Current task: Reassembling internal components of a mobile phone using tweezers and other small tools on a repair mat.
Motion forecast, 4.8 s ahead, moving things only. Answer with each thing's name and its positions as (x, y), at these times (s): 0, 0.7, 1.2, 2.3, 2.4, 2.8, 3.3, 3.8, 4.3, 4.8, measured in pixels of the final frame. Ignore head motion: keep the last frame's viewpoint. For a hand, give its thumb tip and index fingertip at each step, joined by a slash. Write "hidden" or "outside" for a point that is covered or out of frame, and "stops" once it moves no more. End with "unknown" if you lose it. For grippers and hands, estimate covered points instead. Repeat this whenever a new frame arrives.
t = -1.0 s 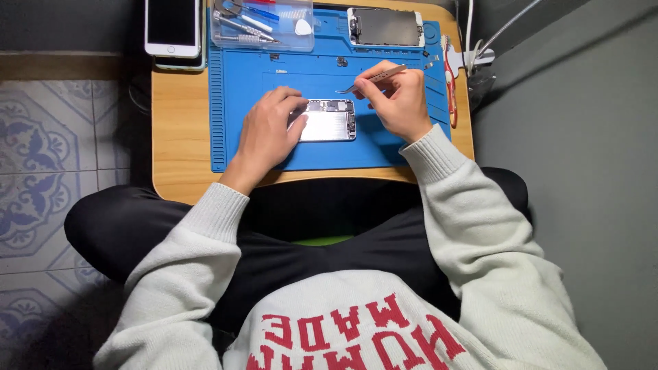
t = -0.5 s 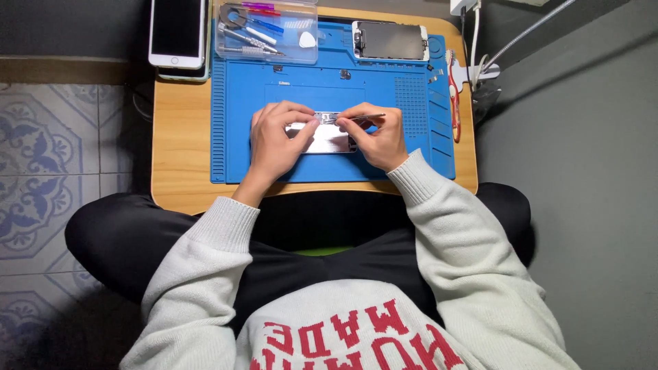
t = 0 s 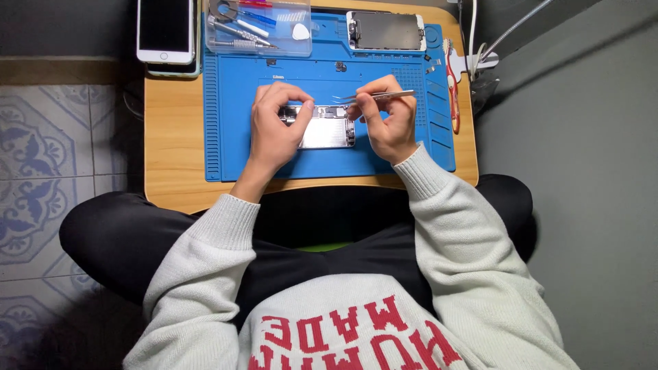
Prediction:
metal tweezers: (380, 96) (364, 131) (363, 132) (370, 119) (370, 120) (366, 121) (366, 117) (368, 104) (332, 99) (332, 100)
small metal bracket: hidden (327, 106) (328, 105) (329, 107) (328, 106) (329, 106) (327, 105) (326, 99) (308, 108) (308, 108)
left hand: (311, 106)/(312, 106) (319, 106)/(324, 101) (321, 106)/(325, 100) (322, 106)/(325, 103) (320, 105)/(324, 102) (322, 105)/(325, 102) (322, 108)/(325, 102) (318, 105)/(319, 101) (302, 115)/(296, 108) (302, 114)/(298, 104)
right hand: (357, 93)/(354, 96) (341, 115)/(335, 118) (341, 116)/(333, 119) (340, 109)/(339, 112) (340, 109)/(339, 110) (339, 112)/(336, 115) (339, 110)/(337, 111) (345, 102)/(342, 101) (321, 101)/(318, 103) (320, 102)/(317, 105)

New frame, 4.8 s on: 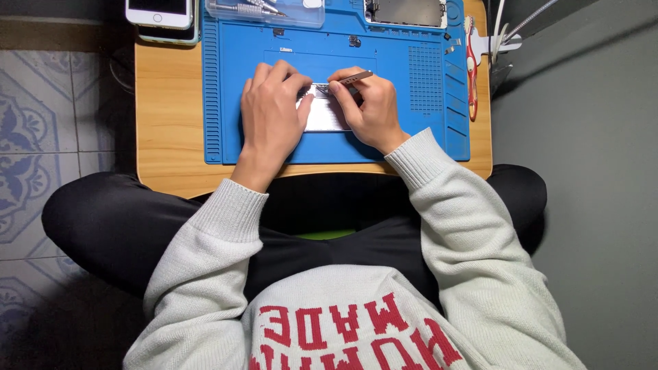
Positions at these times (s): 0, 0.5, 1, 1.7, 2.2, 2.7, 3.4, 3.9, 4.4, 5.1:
metal tweezers: (347, 80) (347, 79) (374, 66) (479, 36) hidden hidden hidden (432, 67) stops
blue-handled screwdriver: outside outside outside outside outside outside outside outside (300, 14) (344, 61)
left hand: (311, 95)/(308, 84) (313, 92)/(316, 88) (313, 91)/(315, 91) (307, 92)/(310, 99) (307, 94)/(310, 98) (310, 93)/(313, 96) (309, 95)/(310, 81) (309, 93)/(314, 94) stops
right hand: (334, 82)/(330, 85) (335, 81)/(332, 87) (358, 67)/(352, 73) (459, 31)/(454, 28) (450, 47)/(449, 38) (438, 67)/(441, 47) (421, 48)/(424, 29) outside unknown

